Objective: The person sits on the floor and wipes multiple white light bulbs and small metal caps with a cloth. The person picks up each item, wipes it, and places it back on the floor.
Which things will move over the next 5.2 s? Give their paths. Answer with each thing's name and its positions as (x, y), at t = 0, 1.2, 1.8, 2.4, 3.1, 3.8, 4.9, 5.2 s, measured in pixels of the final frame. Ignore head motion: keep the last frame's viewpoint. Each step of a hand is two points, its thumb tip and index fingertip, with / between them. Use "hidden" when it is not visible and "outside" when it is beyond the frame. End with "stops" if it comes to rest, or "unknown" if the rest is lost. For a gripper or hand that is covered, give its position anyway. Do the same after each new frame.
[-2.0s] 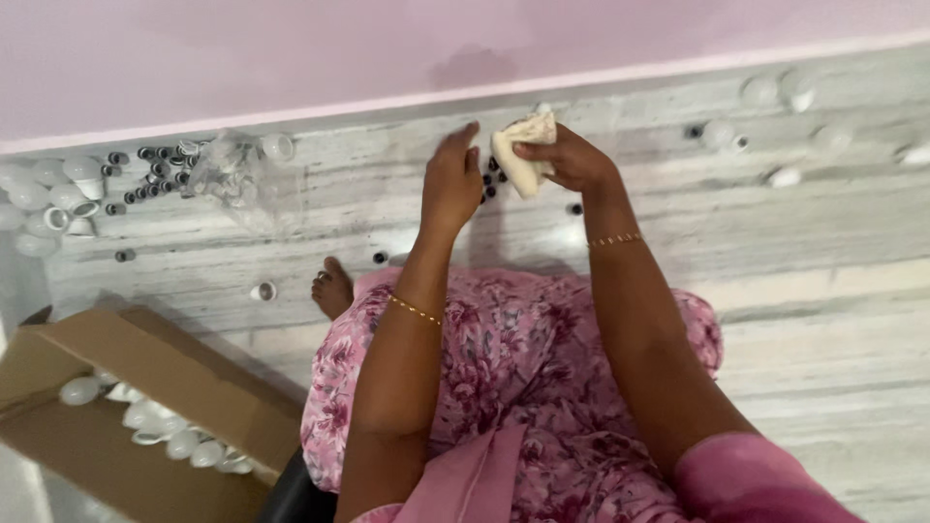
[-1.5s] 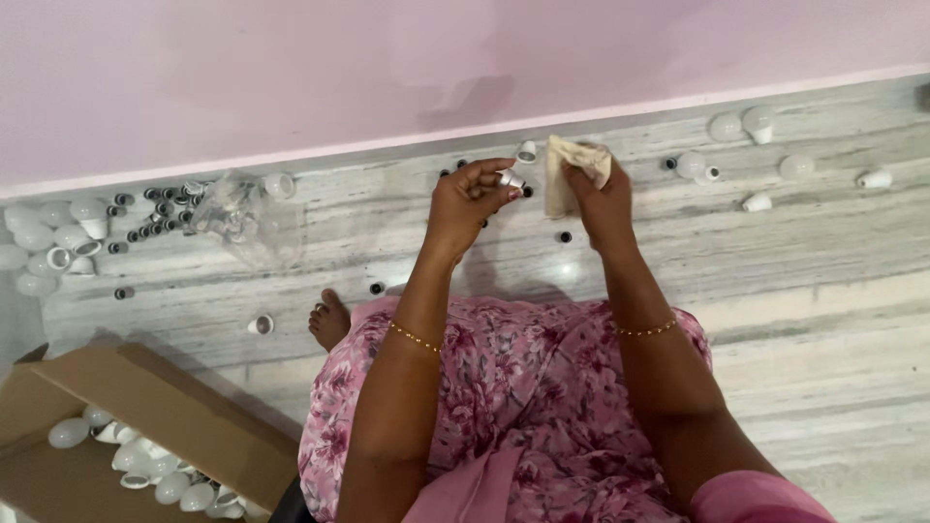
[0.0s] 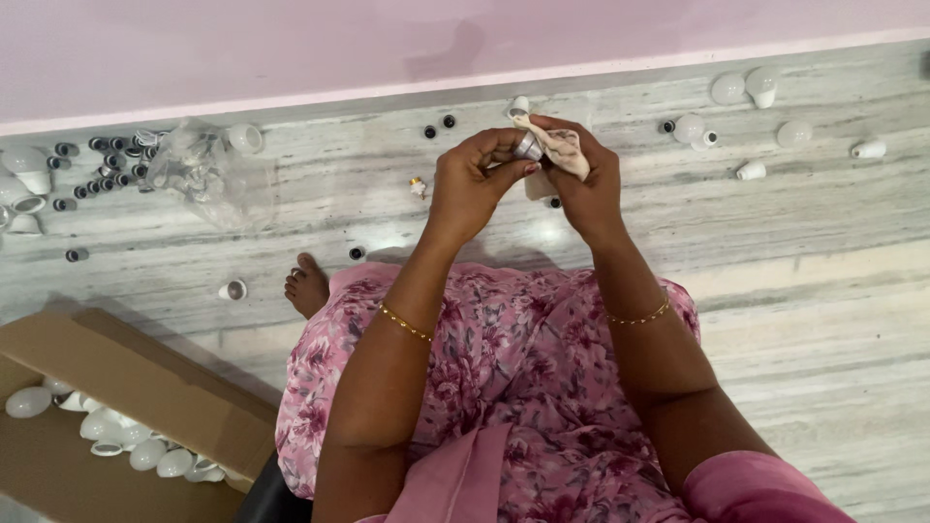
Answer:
cream cloth: (557, 153) (557, 152) (559, 166) (563, 158) (548, 153) (530, 159) (567, 149) (559, 164)
silver and black bulb cap: (527, 147) (545, 135) (550, 146) (557, 146) (479, 101) (485, 110) (502, 133) (514, 151)
left hand: (527, 163)/(528, 137) (532, 154)/(533, 141) (536, 154)/(544, 140) (551, 173)/(548, 163) (500, 121)/(495, 117) (495, 127)/(490, 120) (513, 149)/(503, 114) (520, 163)/(521, 133)
right hand: (543, 161)/(534, 118) (558, 139)/(551, 108) (575, 146)/(548, 127) (591, 121)/(552, 126) (554, 148)/(545, 137) (536, 159)/(529, 143) (555, 156)/(552, 131) (537, 172)/(538, 145)

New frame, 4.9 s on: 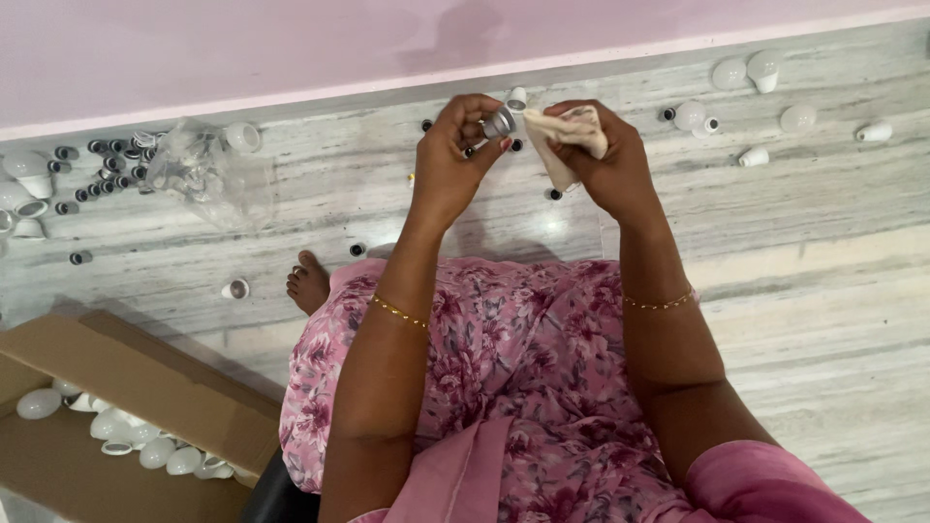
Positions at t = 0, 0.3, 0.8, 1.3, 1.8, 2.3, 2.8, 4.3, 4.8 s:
cream cloth: (564, 139) (555, 154) (561, 144) (563, 146) (551, 147) (550, 161) (553, 155) (552, 128) (541, 125)
silver and black bulb cap: (497, 123) (510, 143) (521, 138) (524, 132) (515, 133) (521, 145) (521, 129) hidden hidden
left hand: (508, 140)/(497, 105) (516, 154)/(516, 124) (525, 154)/(535, 120) (522, 146)/(526, 103) (513, 137)/(515, 107) (517, 153)/(533, 108) (518, 130)/(512, 110) (7, 427)/(17, 410) (373, 160)/(366, 145)
right hand: (551, 146)/(548, 121) (533, 163)/(534, 135) (542, 145)/(540, 119) (552, 139)/(548, 125) (533, 150)/(535, 126) (534, 161)/(530, 146) (533, 144)/(541, 120) (546, 112)/(539, 111) (543, 115)/(540, 94)

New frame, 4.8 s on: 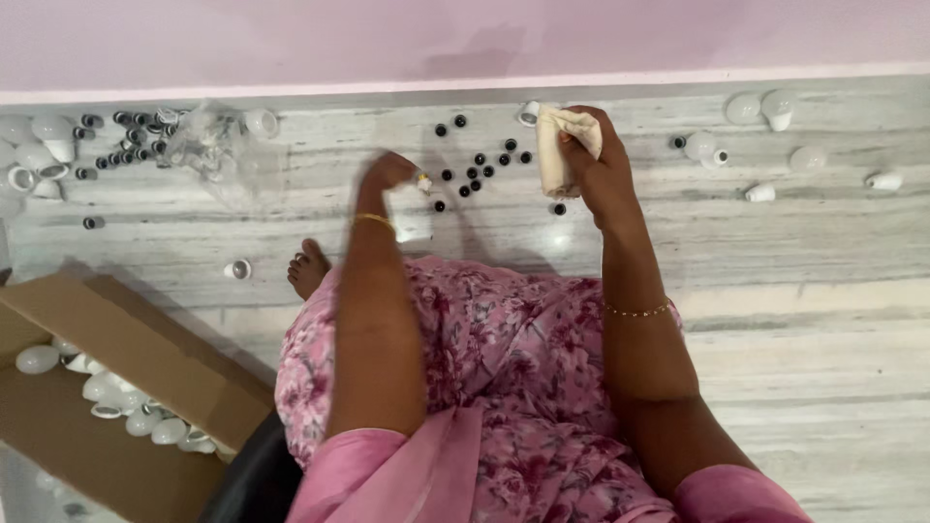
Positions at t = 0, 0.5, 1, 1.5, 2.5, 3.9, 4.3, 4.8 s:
cream cloth: (562, 147) (564, 153) (561, 156) (564, 155) (581, 126) (502, 168) (508, 158) (535, 181)
silver and black bulb cap: (439, 206) (439, 206) (442, 189) (454, 183) (516, 151) hidden hidden (547, 149)
left hand: (393, 164)/(389, 149) (446, 233)/(451, 216) (451, 217)/(450, 208) (464, 206)/(466, 197) (506, 165)/(502, 128) (492, 176)/(492, 112) (492, 165)/(480, 107) (524, 160)/(527, 118)
right hand: (566, 137)/(565, 118) (568, 148)/(569, 123) (566, 151)/(566, 129) (567, 153)/(568, 127) (580, 126)/(583, 102) (517, 189)/(508, 134) (520, 182)/(507, 131) (552, 165)/(533, 151)

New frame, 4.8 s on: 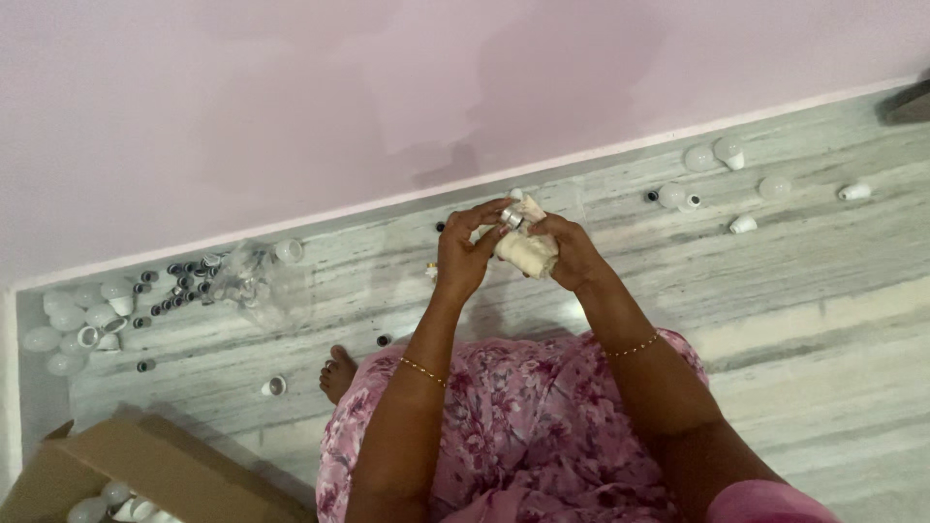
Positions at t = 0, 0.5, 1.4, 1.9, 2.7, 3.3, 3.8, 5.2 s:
cream cloth: (525, 244) (527, 229) (517, 228) (523, 223) (523, 222) (538, 213) (518, 235) (514, 245)
silver and black bulb cap: (510, 218) (504, 221) (474, 204) (479, 200) (472, 215) (468, 229) (481, 230) (492, 219)
left hand: (508, 228)/(503, 194) (506, 230)/(493, 191) (489, 216)/(472, 184) (491, 211)/(472, 177) (463, 206)/(460, 180) (489, 230)/(471, 214) (489, 225)/(490, 220) (491, 208)/(496, 184)
right hand: (536, 228)/(518, 219) (507, 238)/(507, 208) (517, 224)/(511, 206) (525, 220)/(521, 202) (524, 220)/(521, 198) (541, 210)/(538, 195) (507, 243)/(508, 218) (503, 221)/(490, 229)

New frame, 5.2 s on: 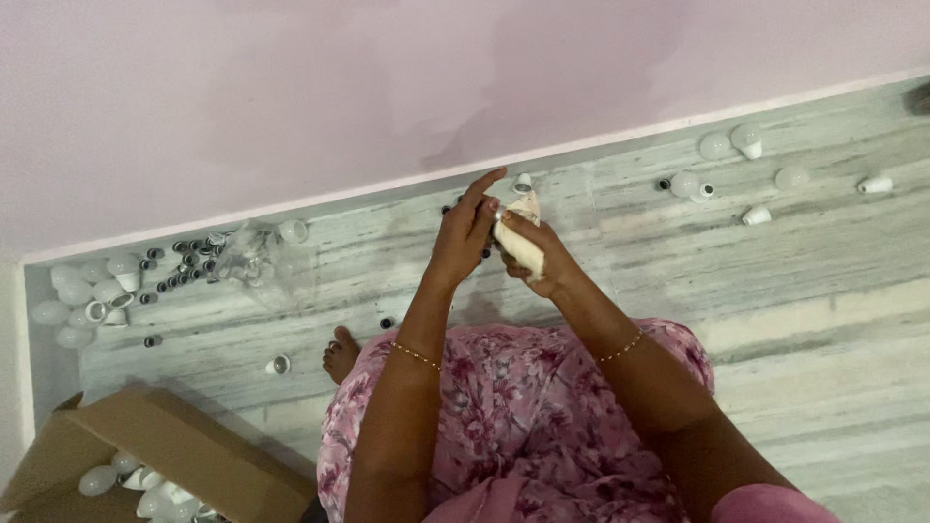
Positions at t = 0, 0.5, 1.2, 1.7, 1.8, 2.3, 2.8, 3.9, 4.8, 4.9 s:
cream cloth: (520, 237) (526, 217) (523, 224) (526, 216) (521, 224) (536, 213) (536, 233) (534, 212) (575, 184) (585, 176)
silver and black bulb cap: (497, 211) (497, 204) (502, 204) (502, 195) (500, 202) (505, 202) (511, 206) (277, 218) hidden hidden
left hand: (496, 199)/(502, 175) (496, 201)/(500, 193) (498, 203)/(500, 193) (499, 202)/(504, 187) (501, 202)/(505, 188) (502, 205)/(508, 185) (508, 214)/(510, 185) (255, 219)/(258, 204) (96, 394)/(101, 381) (191, 273)/(163, 261)
right hand: (509, 212)/(496, 220) (505, 222)/(524, 193) (505, 223)/(520, 199) (509, 211)/(521, 187) (508, 220)/(516, 196) (512, 213)/(522, 198) (525, 211)/(512, 215) (521, 206)/(527, 208) (562, 173)/(571, 169) (574, 167)/(580, 164)

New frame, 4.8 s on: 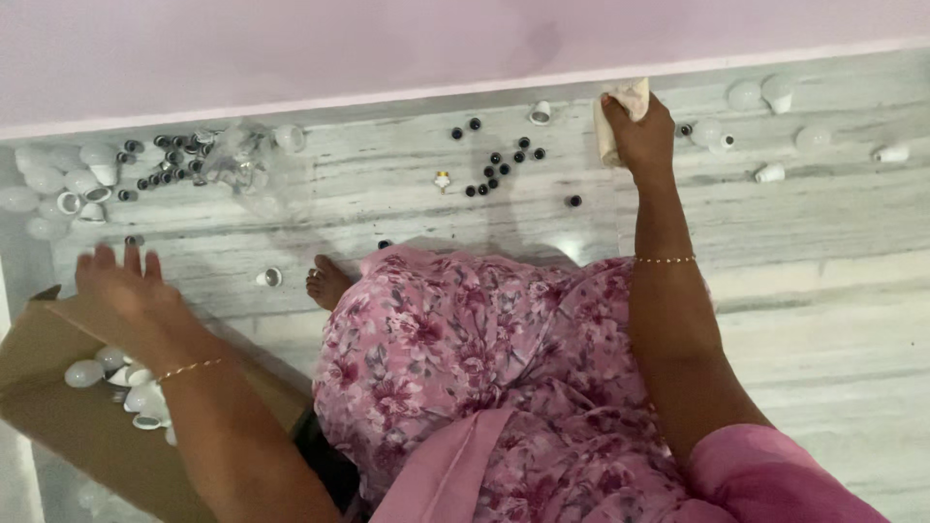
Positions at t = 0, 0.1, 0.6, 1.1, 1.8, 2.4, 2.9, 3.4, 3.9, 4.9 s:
cream cloth: (618, 116) (628, 111) (556, 220) (548, 191) (578, 164) (602, 113) (561, 127) (555, 138) (562, 156) (562, 149)
silver and black bulb cap: (574, 200) (574, 200) hidden hidden (548, 144) (534, 123) (537, 126) (536, 132) (544, 129) (548, 129)
left hand: (80, 269)/(84, 257) (193, 146)/(160, 129) (553, 222)/(554, 190) (527, 155)/(528, 131) (551, 144)/(551, 132) (530, 123)/(534, 110) (531, 132)/(537, 122) (531, 136)/(535, 130) (534, 132)/(538, 127) (536, 129)/(542, 119)
right hand: (607, 101)/(616, 100) (620, 97)/(625, 97) (550, 218)/(562, 197) (534, 179)/(546, 175) (570, 161)/(558, 140) (596, 121)/(605, 88) (558, 140)/(549, 94) (551, 163)/(546, 99) (562, 166)/(560, 122) (556, 132)/(549, 117)

